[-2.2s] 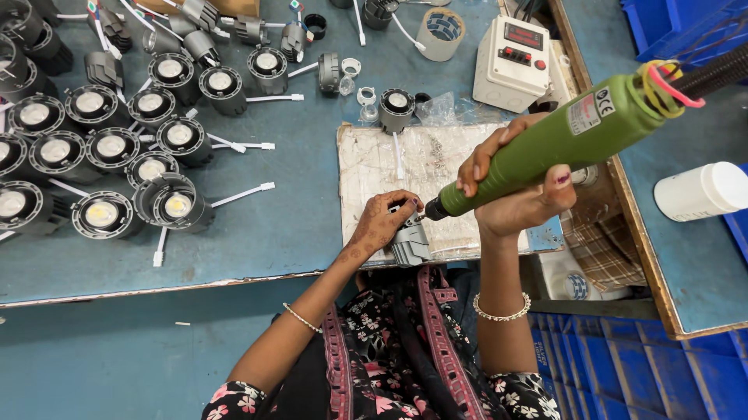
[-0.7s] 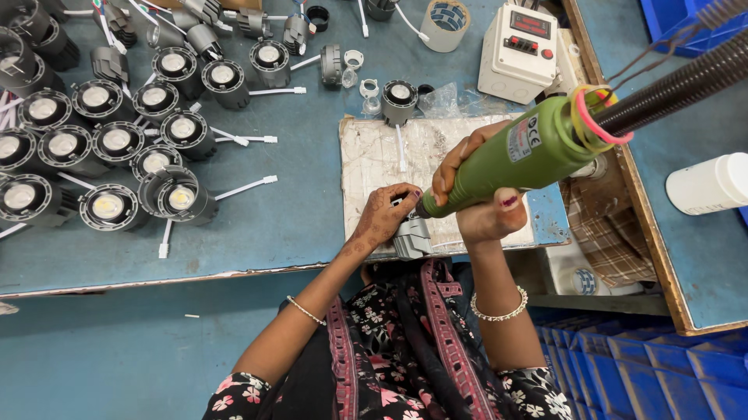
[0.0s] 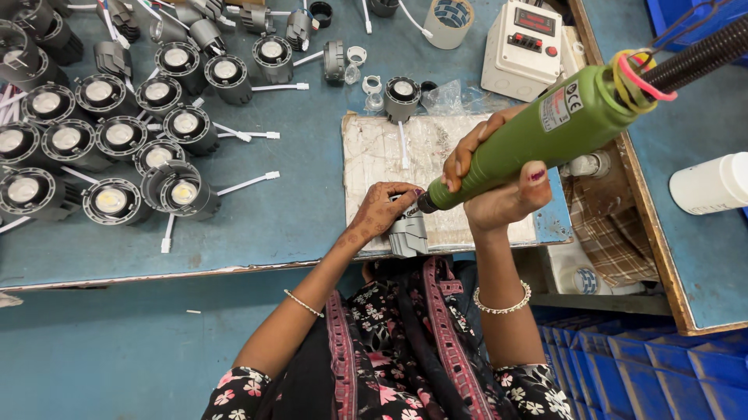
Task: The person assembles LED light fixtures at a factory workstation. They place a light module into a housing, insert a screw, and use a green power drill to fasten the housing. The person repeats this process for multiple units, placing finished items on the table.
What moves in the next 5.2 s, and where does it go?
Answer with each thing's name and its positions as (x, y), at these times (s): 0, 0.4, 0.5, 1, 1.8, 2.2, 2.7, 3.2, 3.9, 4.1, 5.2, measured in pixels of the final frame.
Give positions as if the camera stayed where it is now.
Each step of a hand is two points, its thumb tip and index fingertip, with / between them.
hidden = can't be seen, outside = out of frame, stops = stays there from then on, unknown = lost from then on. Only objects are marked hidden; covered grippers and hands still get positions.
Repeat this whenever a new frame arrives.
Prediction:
green electric screwdriver: (538, 135) (532, 133) (527, 128) (588, 93) outside outside outside stops
gray cylindrical light housing with white wire: (407, 229) (403, 224) (404, 224) (403, 222) (404, 223) (403, 226) (405, 222) (406, 225) (416, 254) (422, 262) (436, 240)
left hand: (416, 195)/(418, 192) (415, 244)/(404, 176) (417, 263)/(402, 183) (412, 252)/(402, 188) (408, 213)/(410, 193) (405, 210)/(409, 195) (405, 199)/(413, 190) (395, 204)/(404, 203) (422, 232)/(439, 216) (424, 244)/(442, 231) (441, 285)/(432, 208)
right hand: (541, 172)/(488, 135) (541, 167)/(487, 133) (548, 165)/(489, 133) (639, 107)/(562, 91) (736, 72)/(724, 45) (681, 103)/(717, 62) (378, 245)/(434, 207) (391, 246)/(427, 205) (400, 276)/(436, 232) (401, 285)/(447, 251) (468, 246)/(435, 229)

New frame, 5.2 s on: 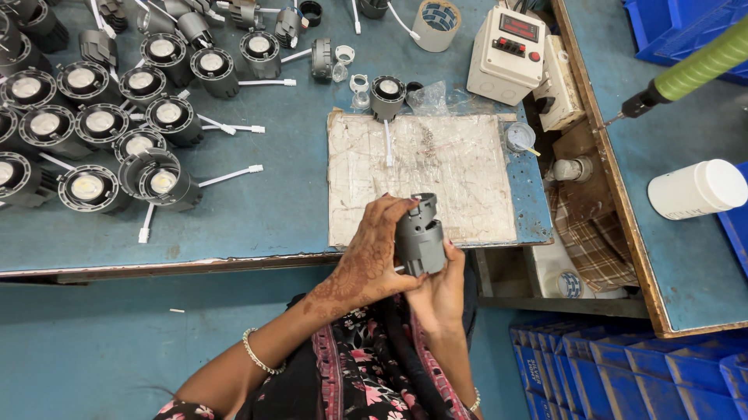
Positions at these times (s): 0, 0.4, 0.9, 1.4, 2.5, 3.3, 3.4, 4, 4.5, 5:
gray cylindrical light housing with white wire: (420, 236) (408, 241) (404, 248) (403, 245) (411, 238) (412, 220) (407, 215) stops
left hand: (423, 280)/(415, 203) (407, 254)/(411, 175) (417, 236)/(419, 210) (411, 228)/(419, 207) (416, 293)/(426, 196) (411, 265)/(414, 181) (409, 254)/(406, 178) (398, 252)/(404, 181) stops
right hand: (450, 243)/(420, 226) (402, 267)/(404, 235) (393, 274)/(405, 236) (394, 269)/(401, 233) (404, 255)/(404, 234) (404, 230)/(405, 224) (395, 225)/(409, 215) (430, 273)/(432, 249) (511, 384)/(504, 372) (504, 370)/(510, 358)

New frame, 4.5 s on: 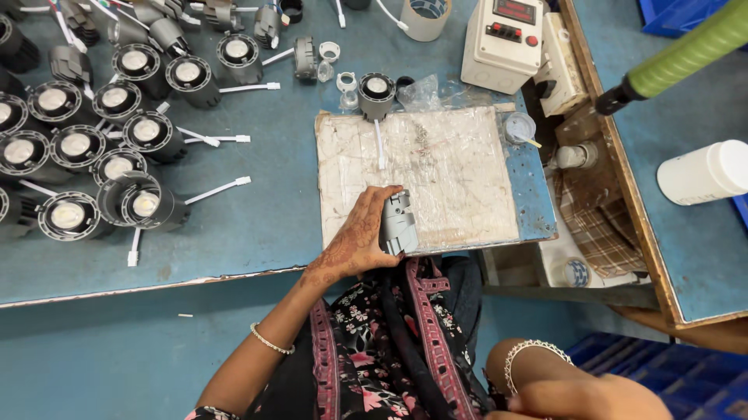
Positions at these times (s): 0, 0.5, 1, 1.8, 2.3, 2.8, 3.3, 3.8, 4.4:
green electric screwdriver: (701, 47) (701, 47) (735, 18) (594, 114) (516, 155) (495, 168) (502, 160) (501, 153) (654, 67)
right hand: (517, 400)/(509, 386) (509, 387)/(515, 375) outside (658, 151)/(530, 132) (550, 201)/(474, 153) (519, 222)/(456, 162) (534, 209)/(459, 162) (526, 203)/(455, 158) (733, 106)/(600, 82)

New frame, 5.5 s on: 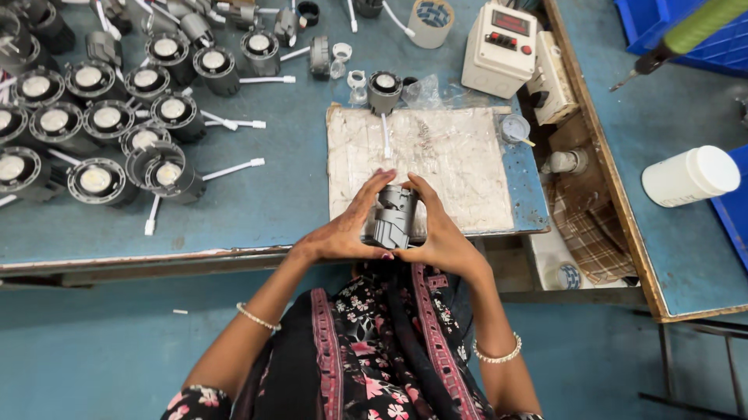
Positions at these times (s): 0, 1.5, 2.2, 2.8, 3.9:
small metal screw: hidden hidden (419, 152) (396, 199) (395, 199)
right hand: (395, 256)/(414, 174) (420, 150)/(422, 147) (420, 153)/(424, 149) (402, 203)/(401, 193) (408, 214)/(399, 198)

